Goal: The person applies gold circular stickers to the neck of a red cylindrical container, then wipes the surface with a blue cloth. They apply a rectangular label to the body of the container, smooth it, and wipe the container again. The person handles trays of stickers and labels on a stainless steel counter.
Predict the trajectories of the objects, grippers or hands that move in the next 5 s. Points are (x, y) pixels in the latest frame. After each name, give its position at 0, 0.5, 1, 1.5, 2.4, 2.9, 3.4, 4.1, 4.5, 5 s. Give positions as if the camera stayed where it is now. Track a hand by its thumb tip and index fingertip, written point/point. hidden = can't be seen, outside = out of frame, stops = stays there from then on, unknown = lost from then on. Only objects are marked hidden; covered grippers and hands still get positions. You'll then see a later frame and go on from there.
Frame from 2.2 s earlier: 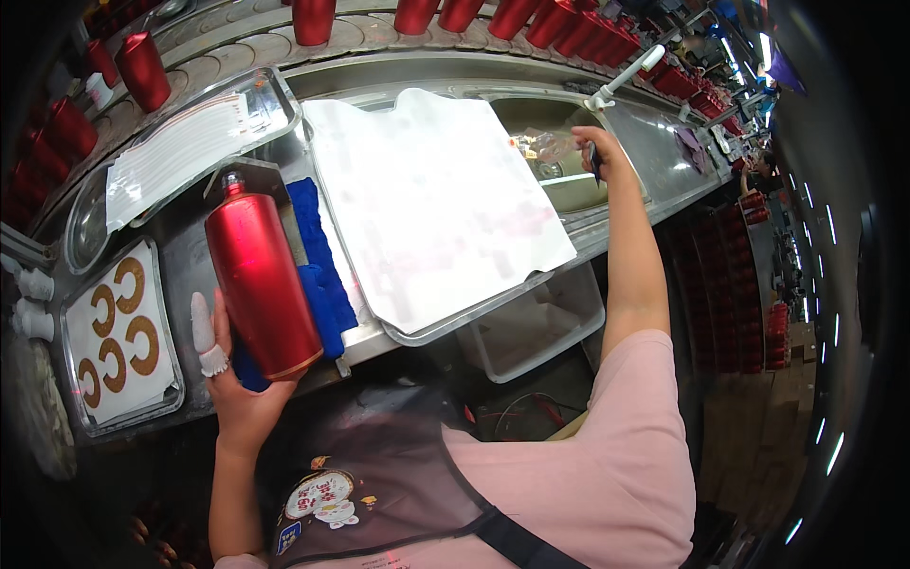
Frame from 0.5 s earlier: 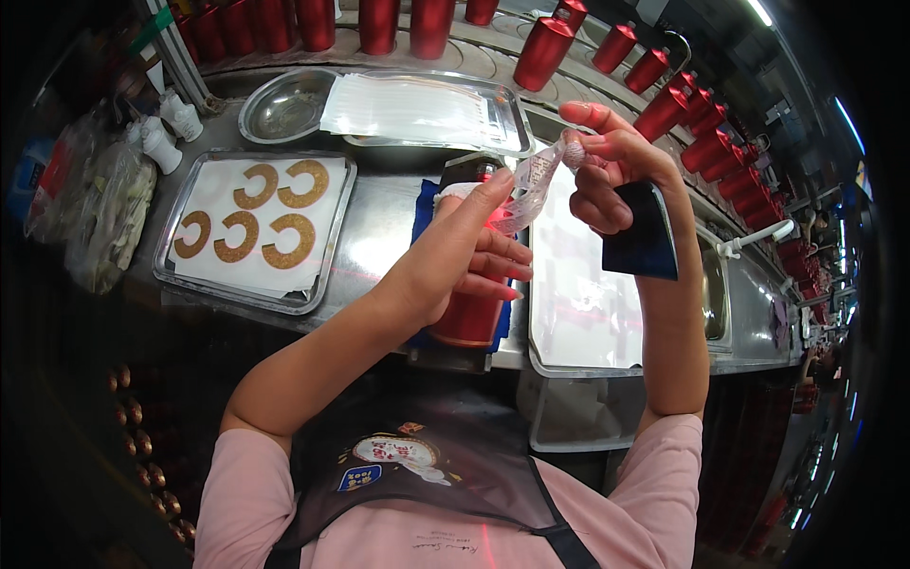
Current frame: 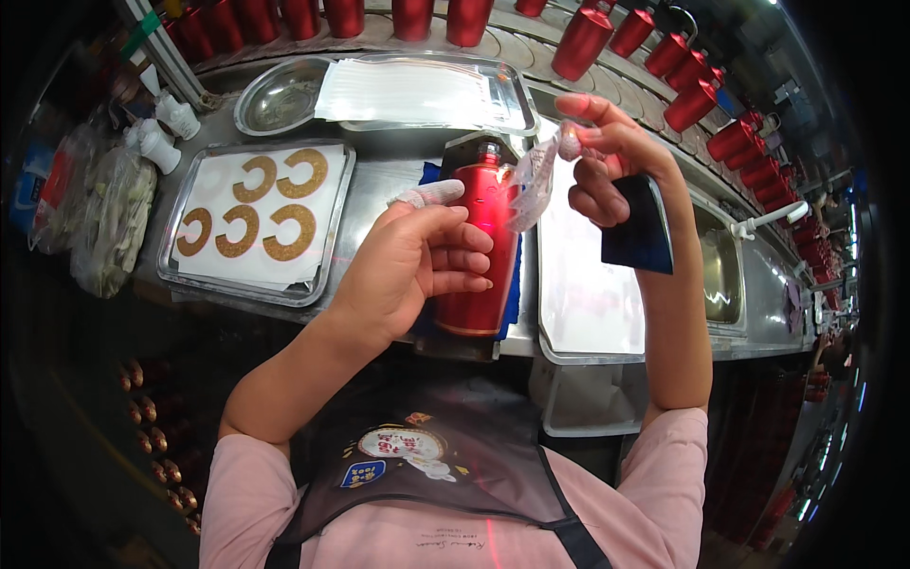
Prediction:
pink and gold label decal: (533, 182) (516, 150) (507, 202) (480, 258) stops
dark blue scraper card: (637, 228) (643, 218) (605, 303) (550, 366) hidden hidden hidden hidden (548, 343) hidden
left hand: (461, 202)/(464, 191) (470, 179)/(466, 171) (447, 178)/(417, 145) (425, 271)/(401, 223) (473, 303)/(470, 222) (462, 308)/(460, 225) (472, 306)/(472, 224) (454, 298)/(435, 197) (455, 302)/(433, 202) (471, 314)/(463, 219)
right hand: (596, 133)/(560, 100) (604, 125)/(569, 88) (581, 222)/(565, 184) (530, 301)/(523, 268) (482, 286)/(490, 224) (494, 293)/(497, 227) (487, 289)/(497, 220) (498, 282)/(504, 214) (493, 300)/(509, 215) (490, 287)/(502, 210)

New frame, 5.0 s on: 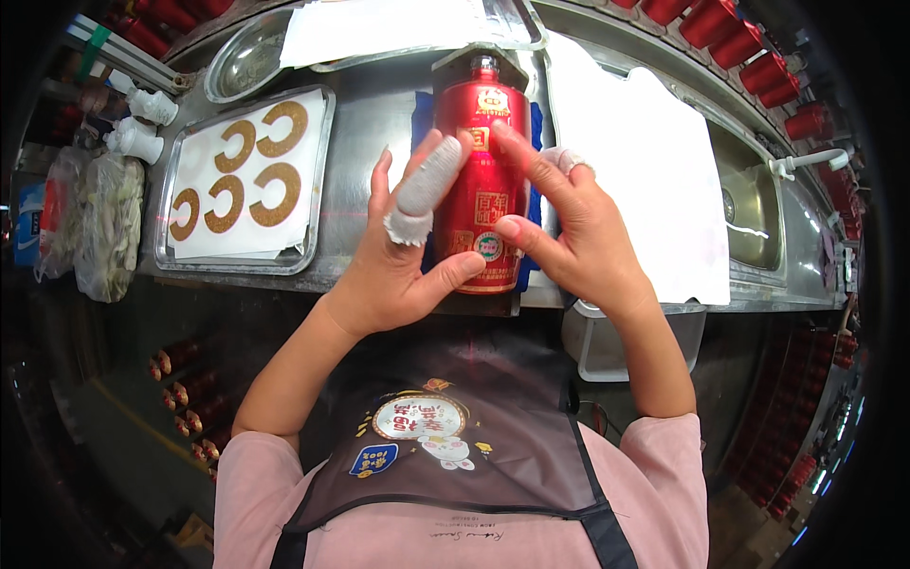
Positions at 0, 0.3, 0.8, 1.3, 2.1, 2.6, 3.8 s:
dark blue scraper card: hidden hidden hidden hidden (565, 302) (568, 314) (555, 90)
left hand: (479, 266)/(457, 151) (480, 264)/(467, 153) (473, 257)/(428, 134) (474, 254)/(426, 133) (461, 239)/(423, 142) (463, 256)/(432, 154) (479, 280)/(437, 160)
right hand: (500, 231)/(507, 135) (495, 224)/(500, 133) (554, 232)/(539, 205) (541, 255)/(544, 232) (513, 236)/(533, 193) (529, 235)/(541, 199) (522, 66)/(537, 36)

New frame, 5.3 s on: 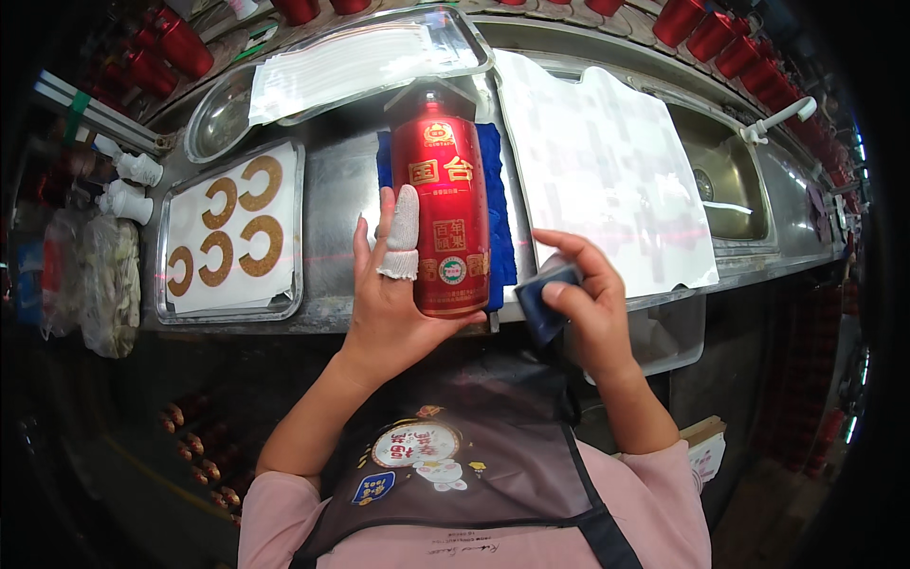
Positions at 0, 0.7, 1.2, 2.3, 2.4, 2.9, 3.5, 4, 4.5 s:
red bottle: (442, 208) (443, 209) (439, 209) (431, 217) (431, 217) (427, 218) (418, 207) stops
pink and gold label decal: (446, 220) (427, 224) (424, 224) (427, 224) (431, 224) (449, 222) (449, 248) (438, 238) (447, 222)
dark blue scraper card: (547, 302) (489, 357) (485, 356) (520, 245) (535, 233) (513, 255) (547, 280) (469, 281) (423, 288)
left hand: (479, 324)/(412, 193) (468, 329)/(393, 204) (464, 318)/(391, 193) (455, 299)/(407, 207) (454, 299)/(411, 211) (460, 294)/(434, 223) (481, 320)/(484, 260) (439, 305)/(413, 241) (427, 315)/(350, 242)
right hand: (542, 291)/(533, 228) (487, 356)/(496, 265) (490, 352)/(494, 258) (521, 244)/(537, 212) (529, 232)/(547, 200) (498, 257)/(503, 232) (539, 277)/(555, 255) (476, 298)/(453, 275) (444, 305)/(410, 286)

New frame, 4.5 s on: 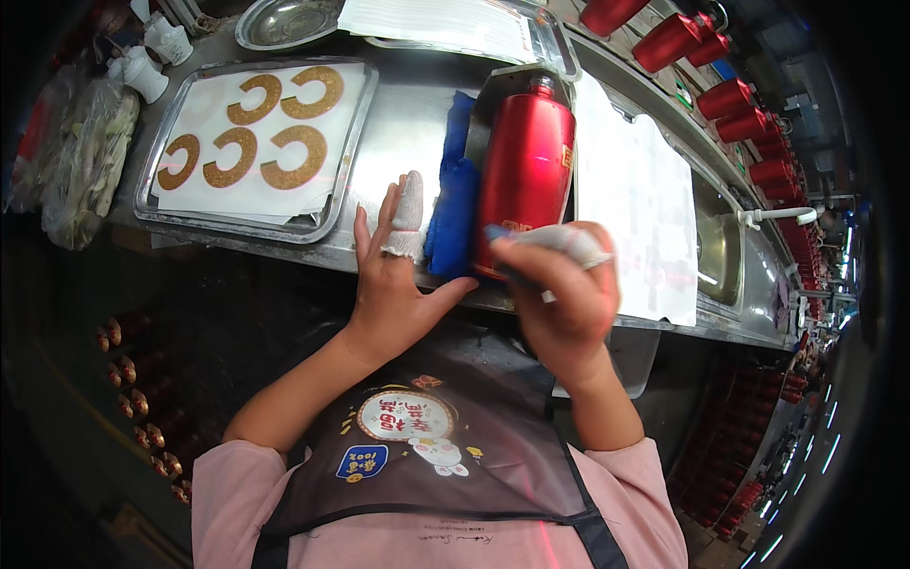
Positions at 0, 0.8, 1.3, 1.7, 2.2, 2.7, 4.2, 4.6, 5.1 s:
red bottle: (526, 174) (531, 187) (524, 185) (517, 185) (518, 182) (517, 185) (514, 184) (507, 178) (287, 341)
pink and gold label decal: (552, 196) (552, 211) (541, 201) (516, 193) (495, 190) (493, 188) (489, 187) (485, 185) (300, 380)
dark blue scraper card: (505, 249) (565, 176) (598, 108) (602, 111) (538, 268) (580, 268) hidden hidden (454, 345)
left hand: (461, 282)/(419, 182) (506, 284)/(506, 186) (490, 289)/(491, 195) (477, 285)/(473, 179) (493, 301)/(469, 172) (493, 322)/(499, 231) (470, 60)/(479, 73) (512, 66)/(502, 76) (178, 263)/(188, 243)
right hand: (510, 272)/(504, 243) (557, 176)/(567, 166) (575, 128)/(593, 108) (572, 132)/(591, 114) (544, 250)/(556, 243) (570, 248)/(582, 248) (528, 292)/(575, 228) (488, 270)/(556, 188) (416, 369)/(354, 265)

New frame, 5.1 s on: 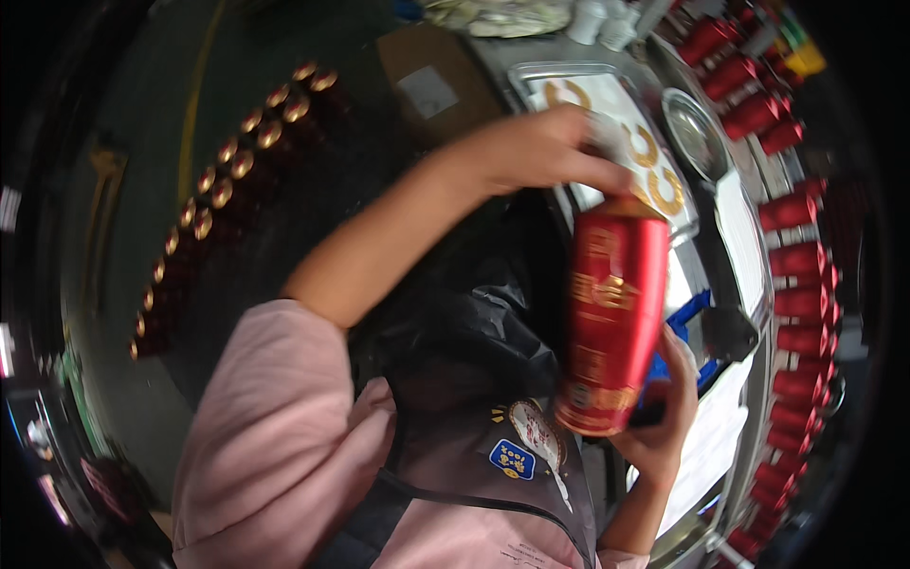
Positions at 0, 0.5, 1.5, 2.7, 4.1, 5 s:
red bottle: (614, 313) (230, 256) hidden hidden hidden hidden
dark blue scraper card: (648, 413) (614, 346) (565, 388) hidden (695, 511) outside
white backing sheet: (711, 434) (711, 434) (711, 434) (698, 435) (752, 465) (682, 537)
left hand: (624, 194)/(624, 190) (216, 250)/(208, 255) unknown
right hand: (597, 403)/(660, 325) (617, 298)/(604, 291) (581, 334)/(581, 308) (646, 438)/(651, 438) (731, 494)/(729, 495) (711, 553)/(718, 545)

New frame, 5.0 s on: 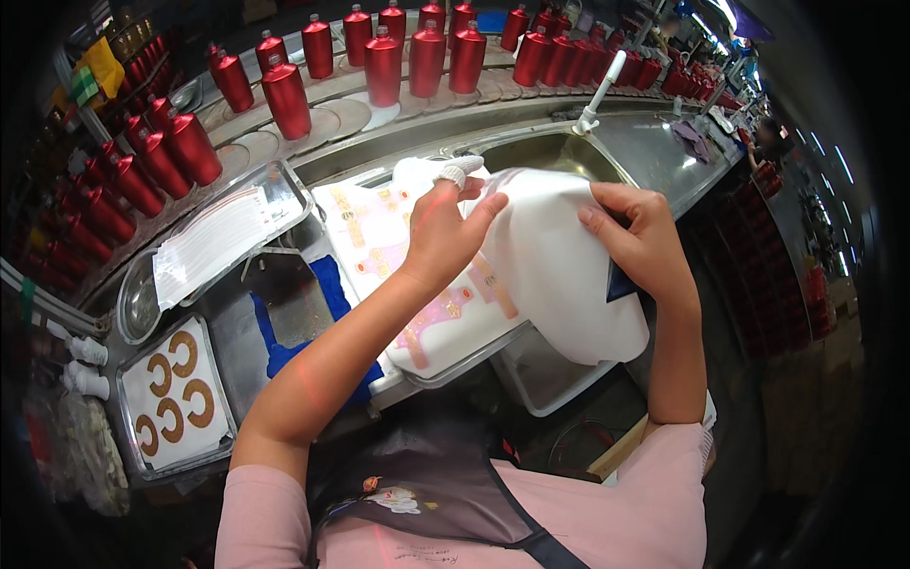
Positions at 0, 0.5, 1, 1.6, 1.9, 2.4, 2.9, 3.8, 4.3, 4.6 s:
dark blue scraper card: (619, 282) (692, 313) (711, 370) (611, 360) (612, 357) (559, 240) (495, 215) (517, 207) (562, 209) (496, 243)
white backing sheet: (562, 263) (608, 272) (662, 341) (598, 354) (596, 355) hidden hidden hidden hidden hidden
pink and gold label decal: (500, 182) (539, 208) (405, 181) (446, 193) (437, 192) (425, 242) (434, 232) (446, 177) (436, 180) (436, 180)
left hand: (496, 200)/(470, 168) (501, 210)/(494, 206) (421, 167)/(407, 144) (457, 155)/(446, 132) (419, 181)/(425, 176) (442, 207)/(443, 202) (448, 202)/(446, 180) (427, 197)/(426, 178) (363, 189)/(349, 161) (252, 270)/(238, 234)
right hand: (588, 217)/(579, 200) (668, 250)/(658, 233) (705, 321)/(701, 310) (614, 331)/(623, 328) (611, 333)/(618, 335) (552, 197)/(541, 184) (464, 189)/(457, 183) (508, 174)/(492, 163) (534, 184)/(538, 196) (448, 233)/(453, 246)

